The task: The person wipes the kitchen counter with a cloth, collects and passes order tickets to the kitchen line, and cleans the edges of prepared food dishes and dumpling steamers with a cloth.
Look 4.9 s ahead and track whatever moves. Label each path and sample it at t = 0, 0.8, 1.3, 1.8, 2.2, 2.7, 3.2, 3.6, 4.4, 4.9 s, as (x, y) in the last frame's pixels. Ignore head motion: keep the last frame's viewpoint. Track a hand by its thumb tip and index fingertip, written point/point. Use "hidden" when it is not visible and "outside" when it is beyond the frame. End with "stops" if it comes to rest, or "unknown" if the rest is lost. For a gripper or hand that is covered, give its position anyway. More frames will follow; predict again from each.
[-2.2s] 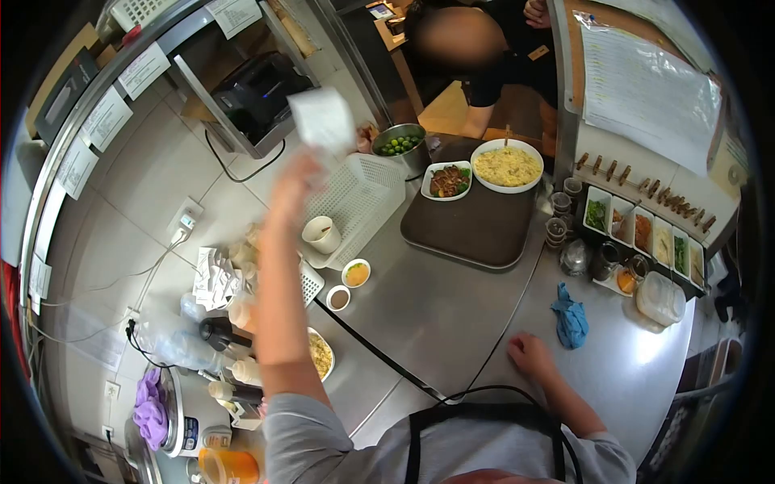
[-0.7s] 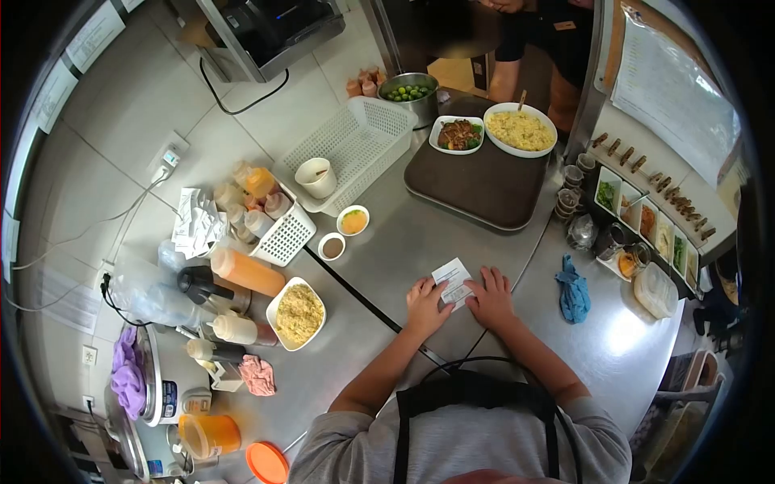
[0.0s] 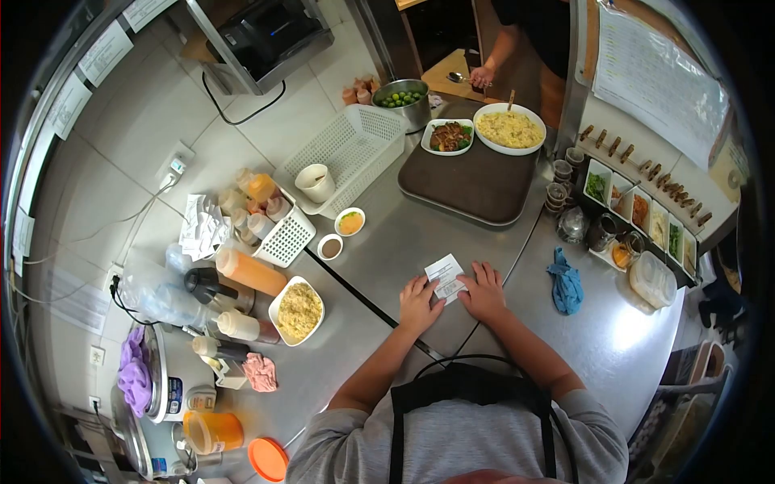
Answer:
wooden clothespin: hidden hidden hidden hidden hidden (535, 218) (528, 219) (543, 230) (575, 254) (600, 221)
right hand: (462, 295)/(461, 278) (463, 295)/(462, 278) (465, 296)/(463, 277) (539, 306)/(544, 288) (529, 280)/(531, 265) (516, 248)/(528, 228) (531, 231)/(537, 222) (525, 236)/(522, 232) (581, 264)/(580, 258) (614, 217)/(612, 214)

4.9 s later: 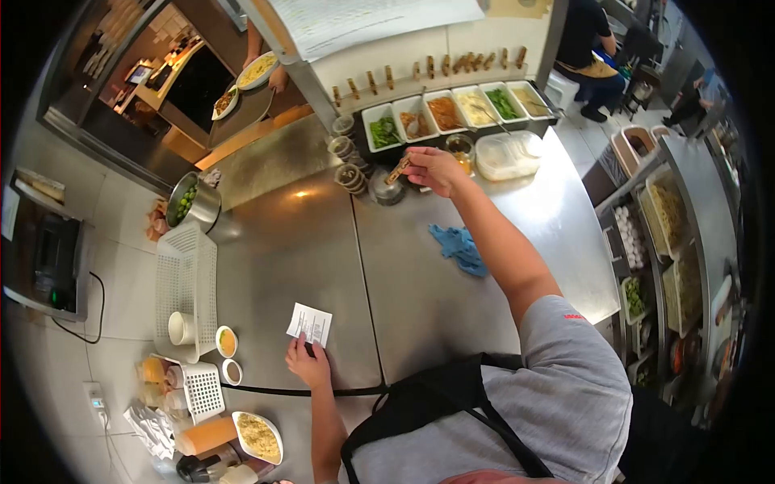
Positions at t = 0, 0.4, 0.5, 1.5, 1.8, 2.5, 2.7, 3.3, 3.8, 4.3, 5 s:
white paper order ticket: (310, 324) (308, 324) (308, 325) (302, 327) (302, 328) (157, 277) (18, 262) hidden hidden hidden hidden
wooden clothespin: (397, 171) (389, 76) (363, 77) (347, 97) stops
left hand: (315, 345)/(302, 336) (314, 346)/(301, 335) (314, 346)/(301, 336) (313, 345)/(296, 337) (314, 345)/(297, 337) (161, 304)/(157, 295) unknown
right hand: (410, 153)/(408, 150) (392, 71)/(396, 67) (367, 72)/(369, 66) (325, 316)/(316, 322) (321, 319)/(316, 324) (334, 283)/(324, 280) stops

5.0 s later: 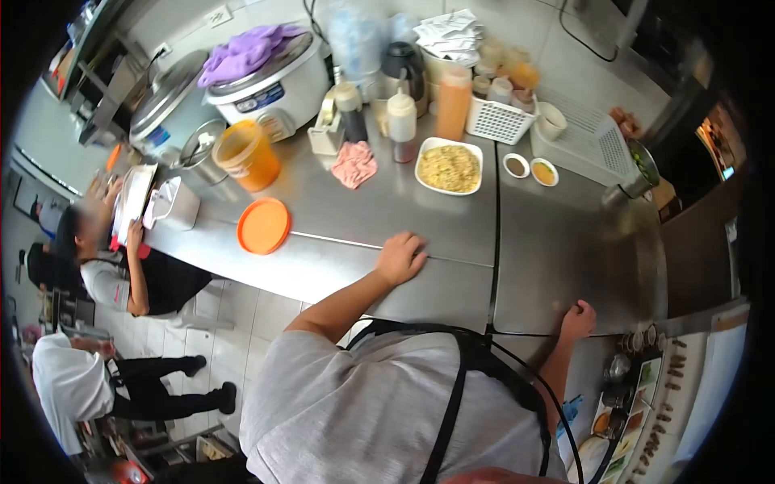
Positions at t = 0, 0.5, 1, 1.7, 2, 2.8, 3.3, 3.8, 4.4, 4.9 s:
plastic tub with orange sauce: (247, 156) (247, 156) (242, 155) (228, 187) (233, 146) hidden hidden hidden hidden hidden
white bowl of dark glazed chicken wings: hidden hidden hidden (536, 438) (536, 438) (536, 438) (538, 434) (548, 396) (578, 355) (578, 356)
left hand: (423, 255)/(422, 245) (386, 231)/(385, 219) (220, 160)/(221, 164) (203, 198)/(203, 197) (205, 165)/(215, 162) (446, 225)/(447, 228) (552, 401)/(542, 401) (554, 363)/(548, 362) (568, 322)/(561, 329) (569, 323)/(561, 328)
right hand: (577, 309)/(581, 303) (577, 317)/(585, 310) (550, 345)/(557, 340) (550, 342)/(556, 341) (540, 335)/(547, 332) (585, 383)/(589, 378) (608, 449)/(607, 447) (628, 426)/(627, 425) (633, 427)/(633, 424) (638, 427)/(638, 426)

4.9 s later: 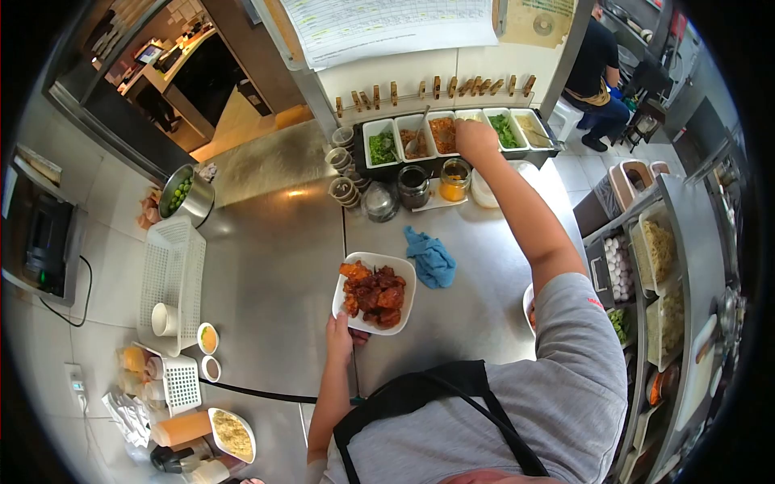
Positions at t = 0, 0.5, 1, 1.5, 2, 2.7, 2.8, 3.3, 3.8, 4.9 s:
white bowl of dark glazed chicken wings: (374, 293) (374, 294) (371, 295) (371, 298) (372, 295) (372, 294) (372, 293) (375, 294) (380, 296) (361, 319)
metal spoon: (451, 137) (458, 142) (410, 194) (379, 271) (414, 195) (445, 137) (450, 142) (500, 144) (602, 289) (450, 146)
left hand: (341, 311)/(351, 312) (342, 311)/(351, 313) (340, 310)/(351, 311) (341, 311)/(352, 313) (342, 311)/(350, 313) (340, 311)/(350, 312) (340, 311)/(350, 312) (340, 310)/(348, 312) (341, 310)/(350, 313) (334, 338)/(342, 337)
right hand: (464, 132)/(462, 130) (476, 142)/(476, 143) (444, 193)/(445, 194) (418, 272)/(417, 268) (446, 210)/(446, 208) (455, 138)/(455, 137) (462, 144)/(463, 143) (525, 155)/(523, 159) (616, 305)/(615, 305) (487, 138)/(486, 137)

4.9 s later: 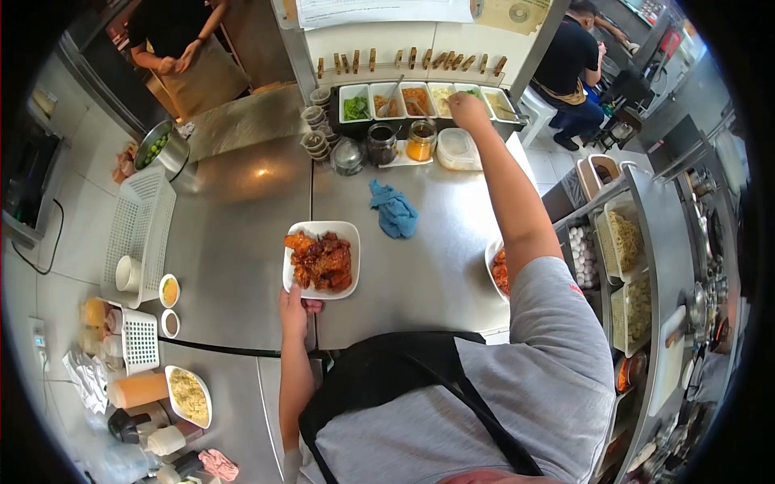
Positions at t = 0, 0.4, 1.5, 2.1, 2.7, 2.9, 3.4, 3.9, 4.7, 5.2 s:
metal tongs: (507, 111) (503, 106) (505, 78) (315, 223) (333, 223) (342, 214) (331, 237) (355, 171) (468, 94) hidden
right hand: (454, 102)/(454, 103) (507, 110)/(509, 107) (508, 103)/(510, 102) (327, 228)/(328, 216) (341, 226)/(345, 216) (347, 214)/(351, 204) (342, 226)/(341, 221) (381, 173)/(380, 161) (464, 99)/(469, 97) (365, 200)/(366, 196)

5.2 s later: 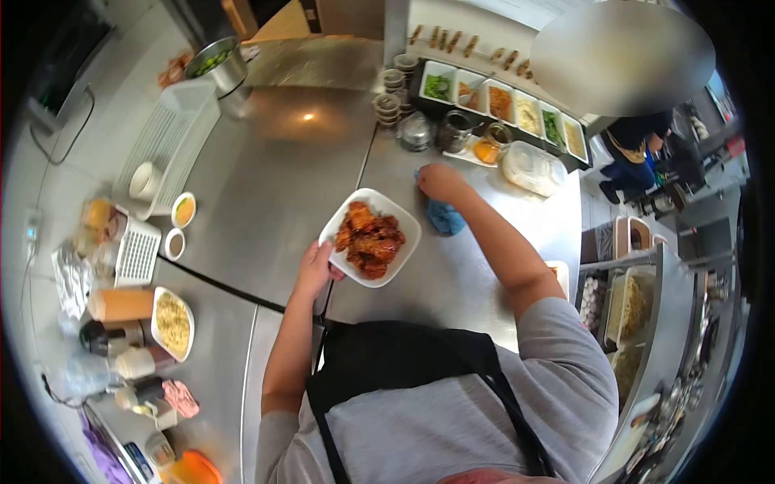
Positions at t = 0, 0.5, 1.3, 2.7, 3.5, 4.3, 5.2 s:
blue cleaning cloth: (443, 214) (411, 211) (411, 196) (391, 197) (399, 189) (399, 189) hidden
white bowl of dark glazed chicken wings: (371, 237) (378, 250) (380, 249) (384, 260) (397, 271) (342, 234) (364, 227)
left hand: (328, 241)/(336, 244) (336, 243)/(344, 249) (335, 241)/(340, 250) (334, 252)/(340, 264) (375, 235)/(373, 239) (305, 231)/(306, 234) (329, 246)/(325, 221)
right hand: (422, 183)/(423, 179) (362, 189)/(358, 187) (381, 172)/(378, 167) (398, 194)/(392, 194) (395, 221)/(388, 221) (386, 217)/(386, 216) (375, 206)/(347, 208)

